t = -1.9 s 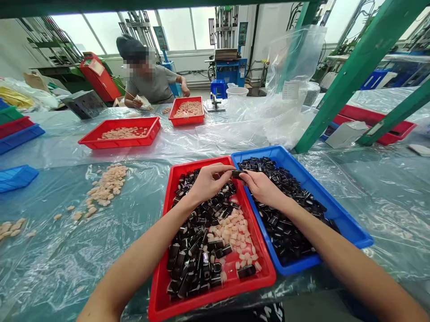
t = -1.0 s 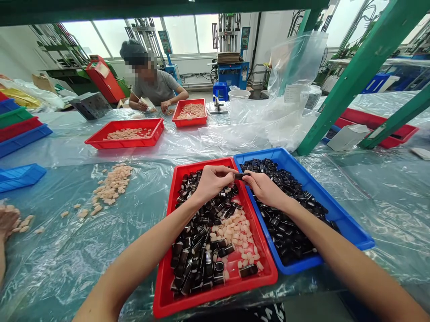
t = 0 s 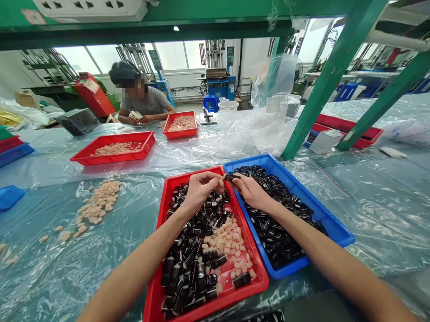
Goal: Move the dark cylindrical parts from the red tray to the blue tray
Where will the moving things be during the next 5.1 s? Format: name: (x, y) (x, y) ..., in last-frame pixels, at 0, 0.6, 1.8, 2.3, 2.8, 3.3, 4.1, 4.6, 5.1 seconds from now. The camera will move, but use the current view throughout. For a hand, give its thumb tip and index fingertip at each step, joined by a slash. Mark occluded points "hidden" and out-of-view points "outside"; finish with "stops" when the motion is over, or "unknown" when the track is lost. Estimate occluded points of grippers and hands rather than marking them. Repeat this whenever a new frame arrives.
dark cylindrical part: (229, 178) (227, 185) (226, 189) (228, 184) (247, 172) hidden hidden hidden hidden
dark cylindrical part: hidden hidden hidden hidden hidden hidden hidden (178, 203) (189, 209)
left hand: (222, 179)/(223, 182) (223, 184)/(228, 182) (221, 188)/(227, 188) (220, 179)/(224, 182) (221, 184)/(222, 194) (162, 182)/(168, 188) (153, 197)/(160, 203) (158, 199)/(167, 198) (186, 214)/(194, 203)
right hand: (233, 177)/(236, 188) (230, 186)/(230, 192) (227, 191)/(227, 192) (231, 185)/(228, 188) (244, 177)/(245, 172) (235, 181)/(236, 177) (205, 225)/(208, 220) (177, 200)/(186, 201) (191, 211)/(194, 212)

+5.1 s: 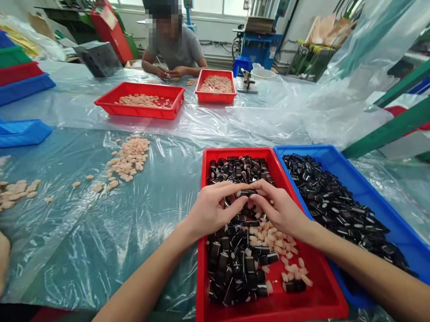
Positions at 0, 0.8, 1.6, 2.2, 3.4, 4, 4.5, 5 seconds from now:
left hand: (245, 199)/(253, 187) (236, 194)/(241, 191) (239, 196)/(245, 192) (238, 193)/(244, 191) (228, 214)/(244, 211) (236, 191)/(244, 183) (238, 189)/(234, 185) (243, 192)/(234, 180)
right hand: (251, 196)/(247, 196) (250, 196)/(249, 195) (255, 189)/(251, 189) (255, 198)/(248, 191) (322, 194)/(315, 180) (241, 223)/(243, 218) (247, 199)/(245, 195) (248, 204)/(249, 196)

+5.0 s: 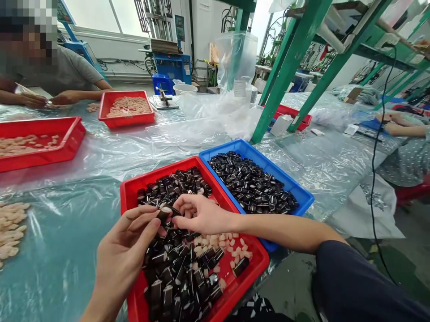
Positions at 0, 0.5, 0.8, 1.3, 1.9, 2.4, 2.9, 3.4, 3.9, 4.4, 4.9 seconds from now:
dark cylindrical part: (165, 215) (169, 207) (166, 211) (171, 215) (174, 214) (172, 220) (184, 230) (178, 228) (198, 202) (233, 171) hidden
left hand: (160, 219)/(154, 210) (161, 222)/(156, 203) (160, 221)/(155, 209) (163, 224)/(164, 212) (167, 227)/(166, 222) (160, 227)/(163, 226) (173, 234)/(185, 222) (169, 233)/(178, 224) (164, 226)/(175, 220) (168, 230)/(180, 226) (162, 229)/(176, 225)
right hand: (173, 227)/(174, 219) (172, 218)/(175, 221) (174, 219)/(172, 223) (172, 222)/(177, 223) (180, 217)/(183, 214) (180, 219)/(177, 222) (189, 234)/(191, 231) (187, 230)/(189, 226) (204, 204)/(200, 203) (232, 178)/(226, 169) (202, 263)/(191, 257)

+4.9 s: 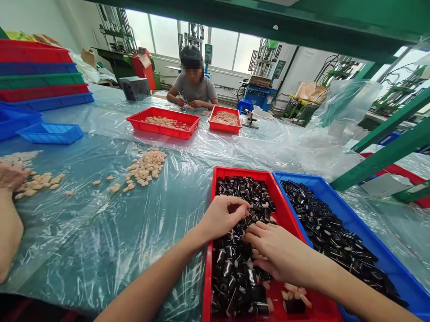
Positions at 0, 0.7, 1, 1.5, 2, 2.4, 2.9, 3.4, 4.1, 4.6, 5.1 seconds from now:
left hand: (243, 208)/(251, 212) (244, 209)/(253, 212) (252, 208)/(255, 211) (257, 222)/(249, 221) (250, 214)/(254, 208) (252, 222)/(260, 213) (251, 220)/(263, 207) (256, 220)/(264, 202) (254, 217)/(259, 205) (256, 218)/(259, 206) (251, 207)/(257, 207)
right hand: (256, 260)/(247, 248) (249, 239)/(248, 244) (251, 219)/(251, 221) (253, 221)/(249, 222) (253, 223)/(249, 225) (253, 213)/(262, 224) (252, 215)/(252, 225) (258, 214)/(263, 225) (258, 209)/(261, 223) (260, 211)/(268, 228) (256, 218)/(265, 230)

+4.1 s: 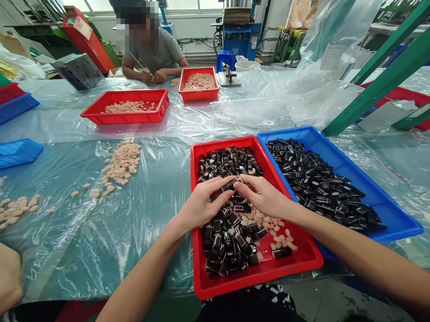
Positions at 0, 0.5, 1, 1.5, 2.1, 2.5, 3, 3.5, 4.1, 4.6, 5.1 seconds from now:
dark cylindrical part: (232, 184) (232, 187) (235, 187) (235, 189) (234, 190) (234, 191) (234, 189) (240, 178) (241, 184) (242, 173) (282, 136)
dark cylindrical part: hidden hidden hidden hidden hidden hidden hidden hidden (228, 185) (228, 179) (226, 175)
left hand: (232, 192)/(238, 178) (233, 193)/(238, 179) (226, 184)/(234, 181) (225, 187)/(231, 184) (227, 189)/(229, 188) (227, 191)/(228, 189) (224, 189)/(228, 188) (223, 181)/(227, 178) (224, 183)/(229, 183) (222, 178)/(222, 179) (223, 178)/(216, 176)
right hand: (233, 184)/(242, 195) (234, 186)/(248, 199) (234, 193)/(246, 201) (235, 196)/(246, 200) (233, 195)/(244, 194) (233, 196)/(243, 194) (234, 195)/(245, 198) (240, 183)/(250, 192) (238, 189)/(243, 194) (244, 175)/(232, 177) (280, 143)/(276, 138)

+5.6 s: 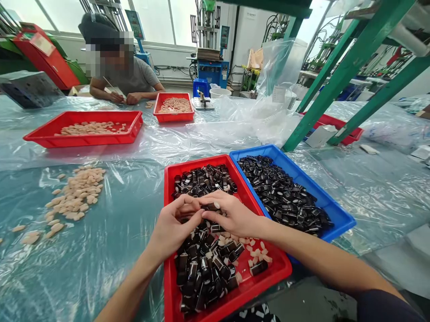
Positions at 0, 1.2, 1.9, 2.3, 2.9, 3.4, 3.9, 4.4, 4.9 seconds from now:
dark cylindrical part: (210, 207) (205, 207) (207, 214) (206, 213) (242, 164) hidden hidden hidden hidden
left hand: (205, 211)/(197, 212) (200, 208)/(197, 203) (201, 219)/(205, 218) (200, 216)/(204, 217) (209, 219)/(214, 214) (204, 211)/(210, 211) (204, 212)/(211, 211) (205, 212)/(212, 209) (203, 222)/(208, 222)
right hand: (201, 217)/(192, 208) (210, 208)/(206, 204) (212, 215)/(213, 211) (211, 213)/(208, 211) (243, 172)/(240, 167) (218, 241)/(219, 226) (221, 229)/(221, 225) (212, 219)/(209, 213) (213, 221)/(214, 217)

